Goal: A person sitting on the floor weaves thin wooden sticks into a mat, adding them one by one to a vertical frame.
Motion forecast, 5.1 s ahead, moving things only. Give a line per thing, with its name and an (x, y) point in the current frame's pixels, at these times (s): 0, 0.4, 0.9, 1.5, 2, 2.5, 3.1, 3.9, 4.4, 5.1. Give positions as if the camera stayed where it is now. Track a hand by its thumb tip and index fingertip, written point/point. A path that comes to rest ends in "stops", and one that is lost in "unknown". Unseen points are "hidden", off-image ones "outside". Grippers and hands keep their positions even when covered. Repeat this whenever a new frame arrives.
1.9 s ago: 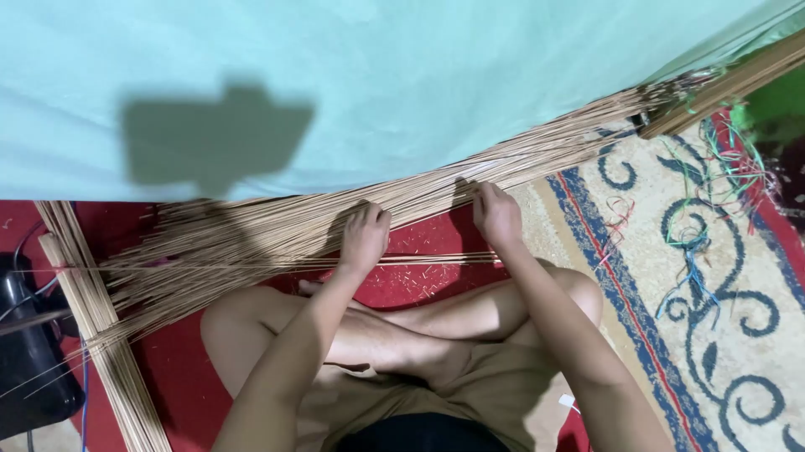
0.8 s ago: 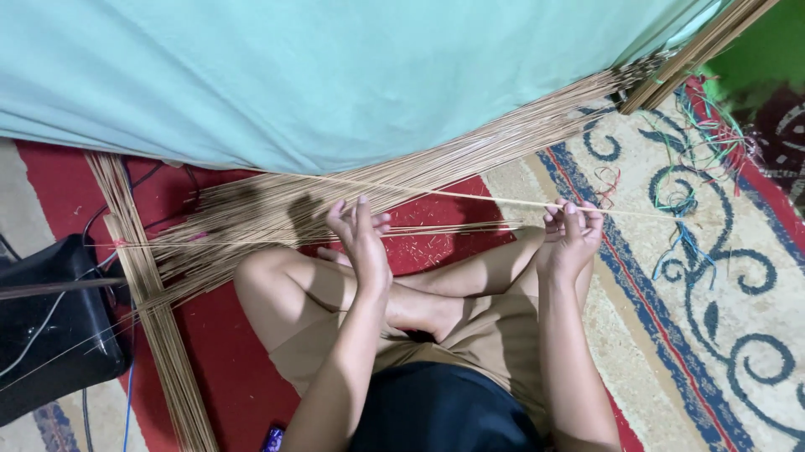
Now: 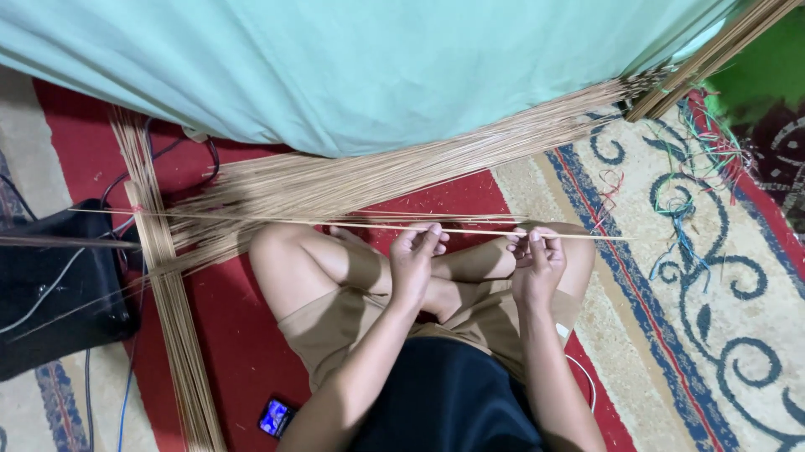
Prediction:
thin wooden stick: (375, 226) (358, 221) (343, 219) (344, 220) (364, 227) (359, 240) (375, 236) (419, 231) (350, 223) (357, 224)
left hand: (437, 226)/(440, 225) (435, 227)/(437, 223) (406, 221)/(415, 218) (442, 227)/(445, 221) (430, 237)/(432, 231) (430, 238)/(430, 232) (434, 236)/(435, 229) (373, 224)/(379, 222) (440, 231)/(446, 230) (440, 231)/(442, 228)
right hand: (537, 233)/(541, 229) (541, 237)/(529, 231) (564, 234)/(551, 227) (547, 233)/(533, 223) (550, 236)/(536, 228) (568, 232)/(555, 226) (543, 231)/(530, 229) (550, 234)/(538, 226) (528, 239)/(518, 235) (553, 235)/(541, 229)

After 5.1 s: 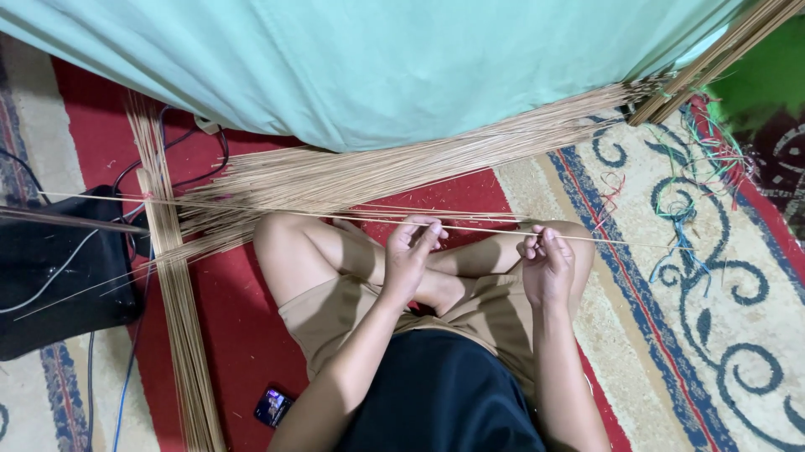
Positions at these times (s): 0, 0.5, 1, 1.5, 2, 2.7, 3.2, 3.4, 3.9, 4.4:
thin wooden stick: (358, 218) (341, 224) (351, 226) (357, 222) (412, 223) (398, 220) (398, 222) (400, 227) (396, 222) (333, 224)
left hand: (439, 225)/(441, 223) (440, 230)/(441, 224) (430, 230)/(440, 225) (426, 230)/(435, 222) (425, 230)/(429, 224) (420, 227)/(425, 225) (417, 222)/(424, 217) (444, 229)/(446, 225) (412, 219)/(416, 217) (450, 230)/(452, 228)
right hand: (549, 232)/(538, 226) (555, 231)/(543, 226) (566, 228)/(554, 224) (571, 228)/(560, 224) (582, 232)/(573, 228) (587, 233)/(576, 229) (576, 229)/(565, 224) (514, 226)/(503, 221) (565, 220)/(549, 215) (507, 234)/(496, 235)

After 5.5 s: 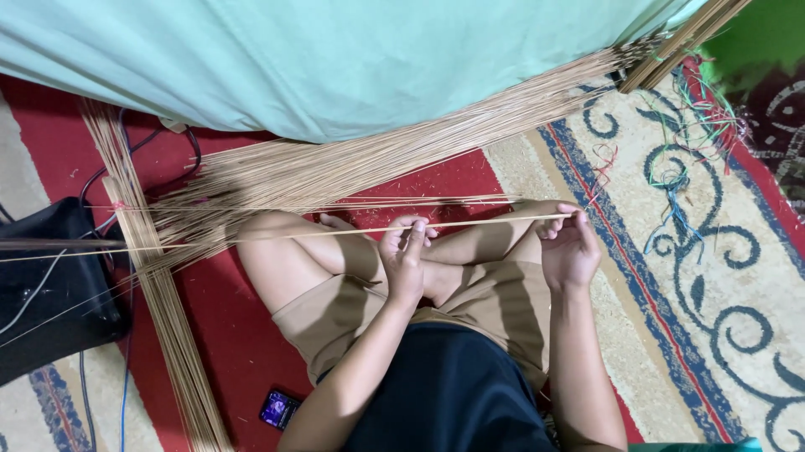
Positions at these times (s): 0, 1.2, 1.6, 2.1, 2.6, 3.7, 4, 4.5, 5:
thin wooden stick: (283, 236) (289, 236) (289, 238) (292, 237) (310, 240) (358, 212) (326, 222) (349, 215) (368, 208)
left hand: (421, 223)/(428, 222) (428, 226)/(434, 226) (422, 225)/(429, 226) (419, 221)/(427, 223) (443, 228)/(449, 226) (403, 208)/(412, 207) (444, 218)/(452, 218) (428, 214)/(436, 214) (391, 205)/(400, 201)
right hand: (583, 215)/(562, 205) (549, 227)/(541, 222) (548, 223)/(540, 211) (570, 210)/(559, 206) (516, 221)/(504, 220) (575, 208)/(553, 206) (521, 221)/(504, 218) (520, 220)/(505, 218) (585, 212)/(568, 210)

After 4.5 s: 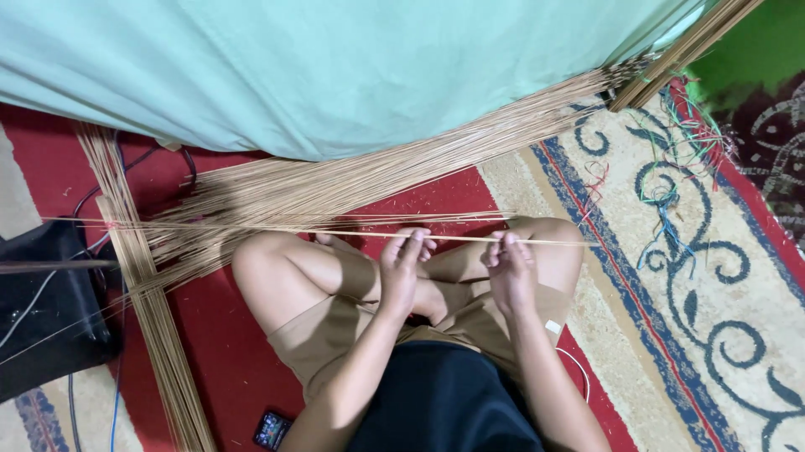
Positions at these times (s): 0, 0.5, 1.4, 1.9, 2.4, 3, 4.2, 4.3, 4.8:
thin wooden stick: (340, 232) (359, 225) (367, 227) (343, 226) (342, 227) (314, 231) (334, 238) (314, 238) (311, 241)
left hand: (420, 231)/(428, 231) (382, 222)/(392, 218) (426, 226)/(434, 226) (368, 219)/(381, 219) (385, 217)/(396, 218) (429, 232)/(434, 232) (431, 235)/(438, 236) (422, 234)/(432, 234) (442, 235)/(451, 234)
right hand: (513, 234)/(498, 232) (578, 226)/(561, 224) (515, 229)/(498, 229) (568, 221)/(550, 218) (576, 225)/(562, 223) (492, 239)/(476, 233) (508, 238)/(497, 233) stops

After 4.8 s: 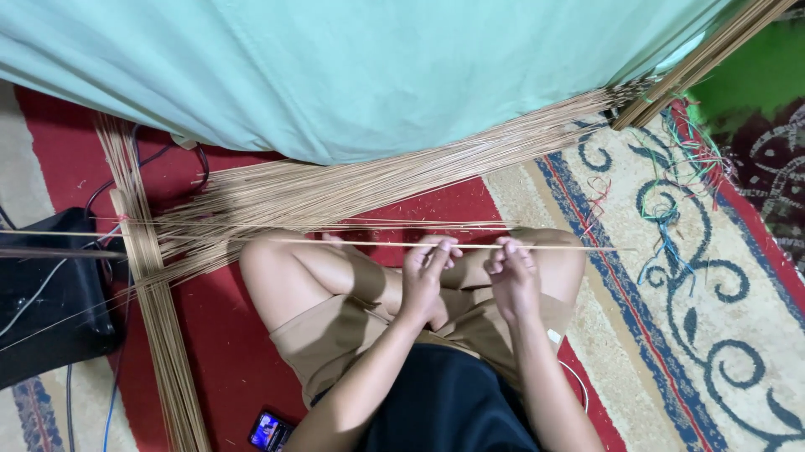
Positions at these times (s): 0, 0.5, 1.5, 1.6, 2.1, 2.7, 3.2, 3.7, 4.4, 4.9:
thin wooden stick: (321, 241) (357, 233) (349, 233) (338, 237) (332, 235) (287, 242) (283, 242) (283, 243) (284, 242) (294, 247)
left hand: (448, 239)/(457, 239) (409, 228)/(418, 226) (416, 234)/(425, 231) (418, 235)/(425, 232) (393, 232)/(408, 232) (404, 239)/(419, 239) (415, 239)/(427, 237) (410, 239)/(420, 237) (424, 243)/(435, 242) (442, 247)/(452, 246)
right hand: (511, 243)/(501, 238) (545, 235)/(533, 228) (544, 238)/(531, 232) (556, 236)/(543, 232) (543, 242)/(529, 236) (548, 241)/(534, 235) (553, 240)/(535, 234) (531, 246)/(528, 233) (540, 253)/(537, 249) (531, 247)/(522, 243)

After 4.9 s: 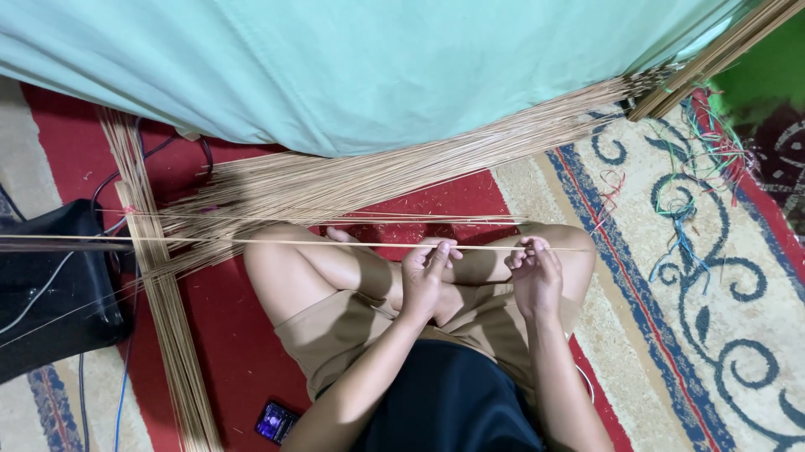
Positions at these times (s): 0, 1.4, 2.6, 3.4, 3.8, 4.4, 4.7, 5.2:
thin wooden stick: (296, 242) (358, 246) (382, 245) (370, 262) (382, 258) (361, 258) (358, 259) (317, 259)
left hand: (447, 243)/(457, 243) (442, 241)/(444, 240) (451, 248)/(451, 241) (478, 249)/(476, 245) (470, 247)/(469, 245) (455, 239)/(456, 238) (458, 241)/(460, 242) (460, 243)/(462, 241)
right hand: (538, 244)/(529, 240) (544, 238)/(532, 232) (550, 242)/(537, 235) (523, 244)/(510, 238) (523, 244)/(510, 238) (535, 245)/(524, 259) (507, 246)/(509, 232) (473, 249)/(475, 247)

